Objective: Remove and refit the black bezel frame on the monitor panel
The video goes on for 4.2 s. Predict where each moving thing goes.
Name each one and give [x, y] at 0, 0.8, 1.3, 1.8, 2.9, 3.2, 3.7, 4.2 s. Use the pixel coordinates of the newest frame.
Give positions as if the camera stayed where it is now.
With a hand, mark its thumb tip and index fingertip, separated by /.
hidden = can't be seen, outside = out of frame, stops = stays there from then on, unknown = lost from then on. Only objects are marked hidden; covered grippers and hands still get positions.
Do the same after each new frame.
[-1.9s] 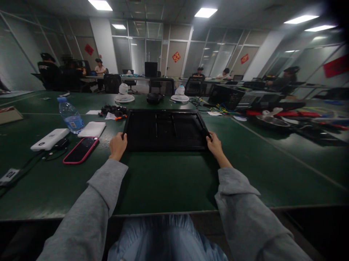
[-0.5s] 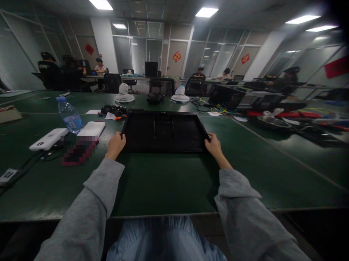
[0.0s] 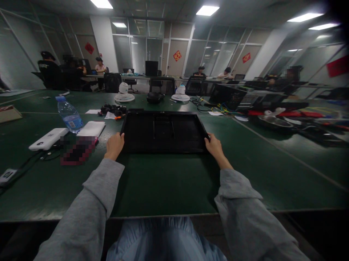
left hand: [123, 134]/[120, 137] [122, 134]/[120, 136] [122, 133]/[120, 135] [123, 133]/[120, 135] [122, 134]/[119, 136] [129, 131]/[119, 120] [132, 136]/[131, 130] [135, 137]/[132, 131]
right hand: [205, 138]/[206, 134] [205, 138]/[205, 133] [205, 138]/[205, 133] [205, 138]/[205, 133] [205, 139]/[207, 133] [198, 134]/[212, 125] [194, 136]/[198, 127] [185, 138]/[189, 127]

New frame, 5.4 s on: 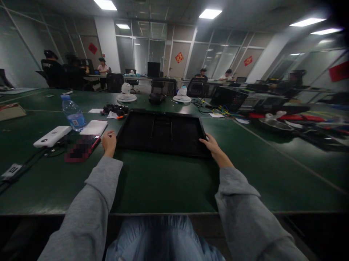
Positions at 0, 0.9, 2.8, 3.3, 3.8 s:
black rectangular bezel frame: [162, 133] hidden [173, 120] [165, 129] [164, 134]
black monitor back panel: [162, 133] hidden [259, 138] stops
left hand: [113, 134]/[113, 132] [115, 135]/[115, 132] [128, 131]/[126, 127] [126, 135]/[125, 135] [127, 138]/[125, 138]

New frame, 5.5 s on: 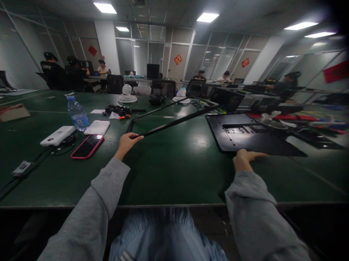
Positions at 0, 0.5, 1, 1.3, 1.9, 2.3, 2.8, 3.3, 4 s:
black rectangular bezel frame: [170, 116] [166, 101] [179, 115] [173, 129] [172, 130] [171, 130] [169, 131] stops
black monitor back panel: hidden [207, 126] [171, 131] stops
left hand: [143, 137]/[139, 137] [140, 131]/[135, 133] [142, 136]/[138, 135] [145, 142]/[141, 139] [147, 145]/[144, 142] [137, 135]/[134, 129] [130, 134]/[128, 134] [132, 133]/[127, 129] [140, 135]/[136, 128]

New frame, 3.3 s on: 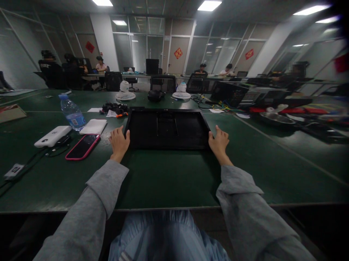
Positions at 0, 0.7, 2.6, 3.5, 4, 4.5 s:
black rectangular bezel frame: [167, 129] [167, 129] hidden [242, 105] [182, 112] [170, 115]
black monitor back panel: [167, 129] [167, 129] hidden [262, 133] stops
left hand: [129, 131]/[124, 127] [137, 134]/[133, 127] [118, 135]/[119, 130] [118, 134]/[120, 130] [125, 128]/[119, 125] [128, 130]/[125, 127]
right hand: [209, 133]/[215, 126] [190, 134]/[197, 123] unknown

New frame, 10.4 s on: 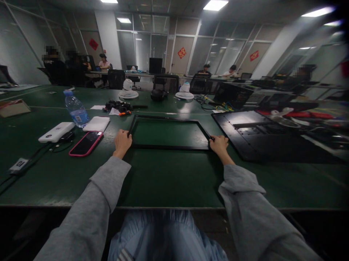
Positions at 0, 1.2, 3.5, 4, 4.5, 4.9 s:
black rectangular bezel frame: [169, 133] [169, 133] [167, 107] [164, 92] [176, 99] [175, 117]
black monitor back panel: [266, 136] [266, 136] hidden [227, 127] [171, 128] [171, 128]
left hand: [130, 135]/[129, 133] [130, 135]/[130, 134] [141, 130]/[138, 130] [137, 127]/[133, 127] [139, 128]/[134, 127] [144, 134]/[140, 132]

